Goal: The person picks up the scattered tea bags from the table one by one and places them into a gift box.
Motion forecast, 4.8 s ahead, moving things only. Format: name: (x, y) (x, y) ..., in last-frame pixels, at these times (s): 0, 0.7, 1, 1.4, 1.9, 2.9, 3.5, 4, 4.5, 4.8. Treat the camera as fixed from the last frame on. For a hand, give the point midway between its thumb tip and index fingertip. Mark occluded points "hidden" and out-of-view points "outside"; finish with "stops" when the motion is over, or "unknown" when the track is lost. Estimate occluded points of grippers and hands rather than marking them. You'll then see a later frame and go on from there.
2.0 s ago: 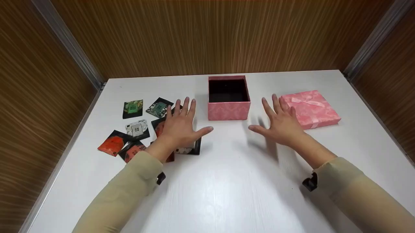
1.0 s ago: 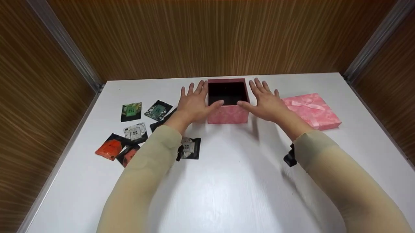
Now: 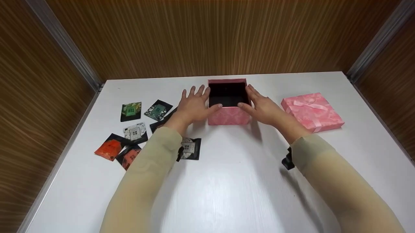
open pink gift box: (229, 102) (229, 109) (230, 113) (231, 119) (231, 127) (233, 141) stops
left hand: (218, 95) (219, 101) (220, 106) (219, 113) (220, 122) (220, 136) unknown
right hand: (246, 94) (247, 100) (249, 105) (250, 112) (252, 121) (255, 137) (256, 132) stops

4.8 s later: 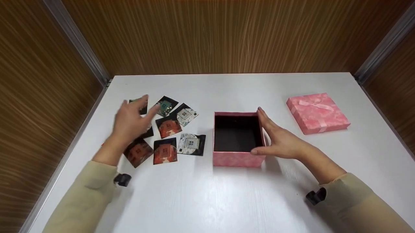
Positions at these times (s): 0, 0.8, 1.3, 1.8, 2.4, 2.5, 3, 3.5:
bright orange-red tea bag: (119, 141) (119, 141) (119, 140) (120, 140) (115, 137) (114, 137) (126, 112) (171, 104)
left hand: (157, 99) (123, 131) (125, 135) (125, 134) (120, 133) (119, 130) (128, 105) (171, 98)

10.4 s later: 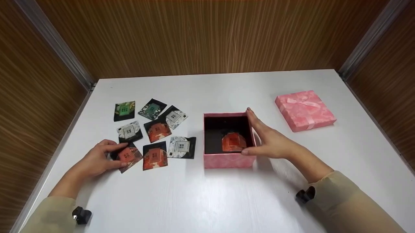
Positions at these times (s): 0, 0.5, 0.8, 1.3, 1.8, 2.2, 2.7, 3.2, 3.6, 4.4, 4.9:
reddish-brown tea bag: (127, 156) (127, 155) (127, 154) (128, 147) (136, 130) (155, 118) (185, 110) (205, 112) (216, 117) (230, 129) (233, 134)
left hand: (131, 152) (132, 151) (132, 149) (131, 141) (138, 127) (156, 114) (184, 107) (205, 109) (217, 114) (232, 124) (237, 128)

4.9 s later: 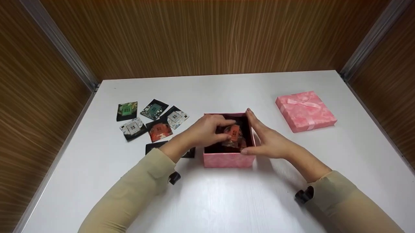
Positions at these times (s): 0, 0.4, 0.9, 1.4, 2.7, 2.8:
left hand: (237, 128) (239, 129) (240, 132) (240, 134) (221, 106) (210, 100)

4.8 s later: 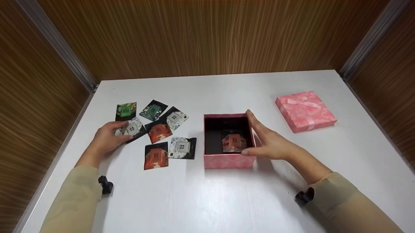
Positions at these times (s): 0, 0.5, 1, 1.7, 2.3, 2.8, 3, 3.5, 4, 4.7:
white and black tea bag: (132, 129) (133, 129) (133, 129) (131, 129) (127, 120) (138, 110) (147, 107) (173, 105) (198, 108) (222, 118)
left hand: (134, 128) (134, 128) (133, 128) (132, 126) (128, 117) (138, 106) (147, 103) (173, 101) (198, 104) (222, 114)

